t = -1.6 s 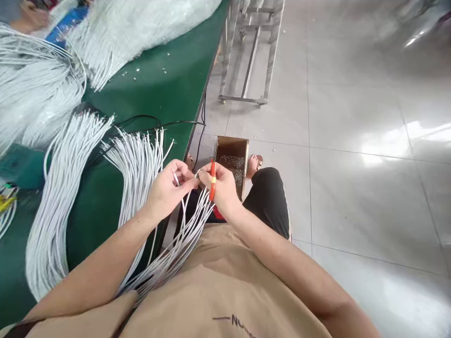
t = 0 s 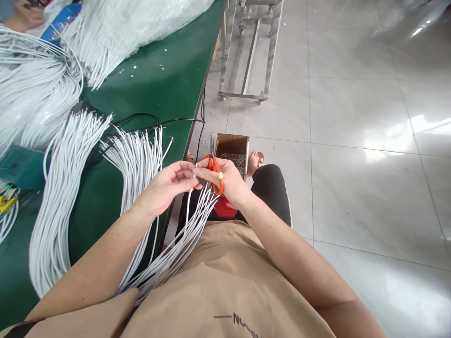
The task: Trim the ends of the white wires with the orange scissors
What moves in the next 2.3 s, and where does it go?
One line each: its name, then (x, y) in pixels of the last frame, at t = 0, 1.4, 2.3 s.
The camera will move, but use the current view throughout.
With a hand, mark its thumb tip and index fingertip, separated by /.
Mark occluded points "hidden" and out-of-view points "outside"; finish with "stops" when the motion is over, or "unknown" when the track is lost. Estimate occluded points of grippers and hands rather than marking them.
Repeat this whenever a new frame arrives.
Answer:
orange scissors: (215, 169) (208, 180) (222, 171)
left hand: (197, 180)/(195, 170) (195, 175)/(196, 174) (200, 178)/(204, 183)
right hand: (195, 169)/(196, 172) (204, 179)/(214, 185) (205, 172)/(204, 174)

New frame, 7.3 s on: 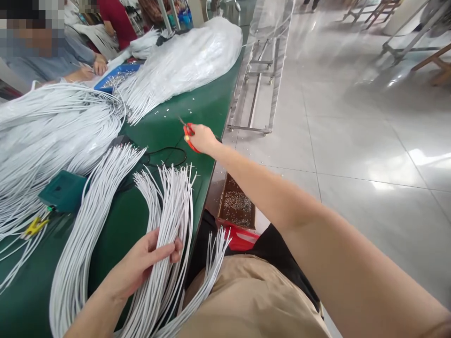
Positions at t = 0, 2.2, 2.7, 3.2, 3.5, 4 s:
orange scissors: (188, 135) (164, 206) (158, 213) (198, 204) (256, 207) (267, 205)
thick bundle of white wires: (163, 253) hidden hidden hidden (208, 240) (222, 236)
right hand: (188, 137)/(189, 139) (163, 211)/(165, 206) (146, 219)/(142, 216) (188, 196)/(189, 204) (246, 194)/(242, 209) (256, 199)/(254, 207)

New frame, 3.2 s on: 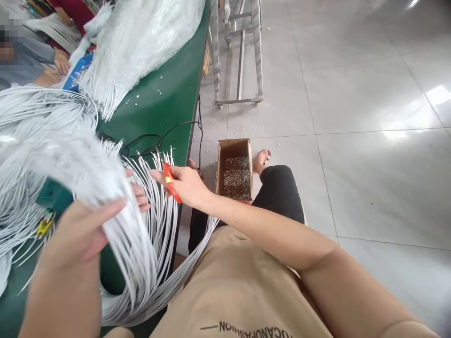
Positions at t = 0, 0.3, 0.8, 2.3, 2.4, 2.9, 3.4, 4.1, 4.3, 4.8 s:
orange scissors: (170, 181) (228, 175) (239, 170) (229, 187) (229, 186) (237, 186) (242, 172) (235, 175) (231, 181) (236, 167)
thick bundle of white wires: hidden (179, 211) (196, 206) (199, 207) (199, 207) (201, 207) (203, 207) (198, 208) (176, 209) (187, 206)
right hand: (153, 174)/(163, 183) (213, 163)/(215, 179) (225, 165)/(225, 175) (227, 185)/(233, 189) (227, 185)/(233, 189) (228, 181)/(231, 187) (229, 172)/(228, 174) (223, 167)/(223, 174) (221, 177)/(221, 181) (226, 159)/(224, 165)

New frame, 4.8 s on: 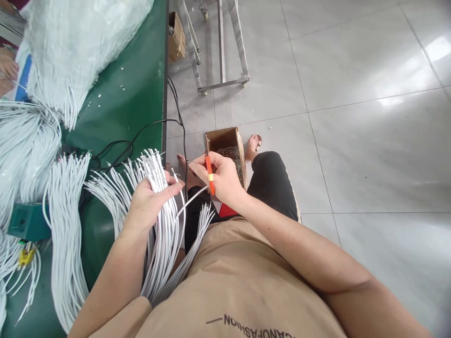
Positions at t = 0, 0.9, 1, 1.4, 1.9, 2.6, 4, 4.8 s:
orange scissors: (210, 172) (204, 184) (204, 184) (206, 185) (209, 171) (210, 175) (209, 163) (208, 166)
thick bundle of white wires: (162, 222) (168, 224) (167, 224) (169, 224) (172, 224) stops
left hand: (179, 182)/(171, 180) (189, 182)/(184, 180) (188, 184)/(183, 180) (187, 183)/(182, 180) (191, 187)/(179, 184) (192, 185)/(182, 181) (189, 180)/(182, 181) (189, 175)/(189, 169)
right hand: (196, 165)/(197, 171) (200, 185)/(211, 190) (199, 185)/(211, 190) (204, 186)/(212, 189) (193, 176)/(188, 179) (191, 174)/(196, 180) (186, 163)/(193, 170) (193, 162)/(197, 168)

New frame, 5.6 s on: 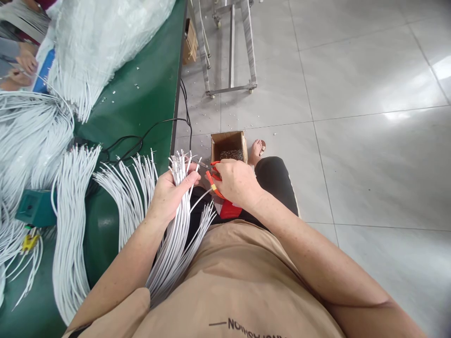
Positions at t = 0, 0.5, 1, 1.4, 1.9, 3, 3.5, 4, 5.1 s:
orange scissors: (213, 176) (225, 159) (222, 162) (217, 174) (226, 159) (204, 177) (207, 182) (218, 184) (207, 193)
left hand: (199, 173)/(195, 167) (198, 173)/(198, 171) (199, 176)/(197, 172) (201, 176)/(191, 172) (193, 174)/(184, 171) (190, 186)/(191, 170) (191, 187)/(190, 175) (192, 188)/(188, 171) (197, 189)/(187, 180)
right hand: (210, 175)/(219, 180) (207, 161)/(203, 161) (200, 161)/(211, 169) (202, 166)/(208, 174) (206, 155)/(210, 162) (194, 178)/(196, 181) (189, 181)/(193, 183) (198, 182)/(204, 191) (206, 192)/(214, 197)

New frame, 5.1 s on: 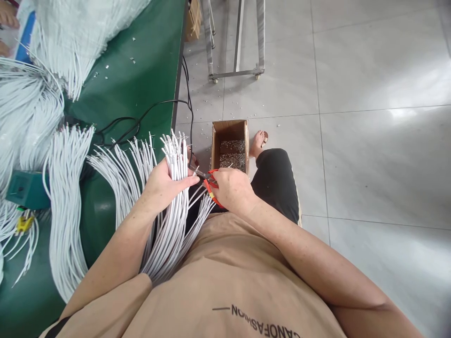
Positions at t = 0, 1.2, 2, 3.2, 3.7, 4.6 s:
orange scissors: (209, 182) (218, 171) (220, 170) (215, 174) (215, 178) (212, 177)
right hand: (207, 181)/(216, 186) (200, 167)/(200, 170) (200, 167)/(199, 169) (200, 170)/(200, 172) (203, 170)/(207, 179) (214, 174)/(220, 180)

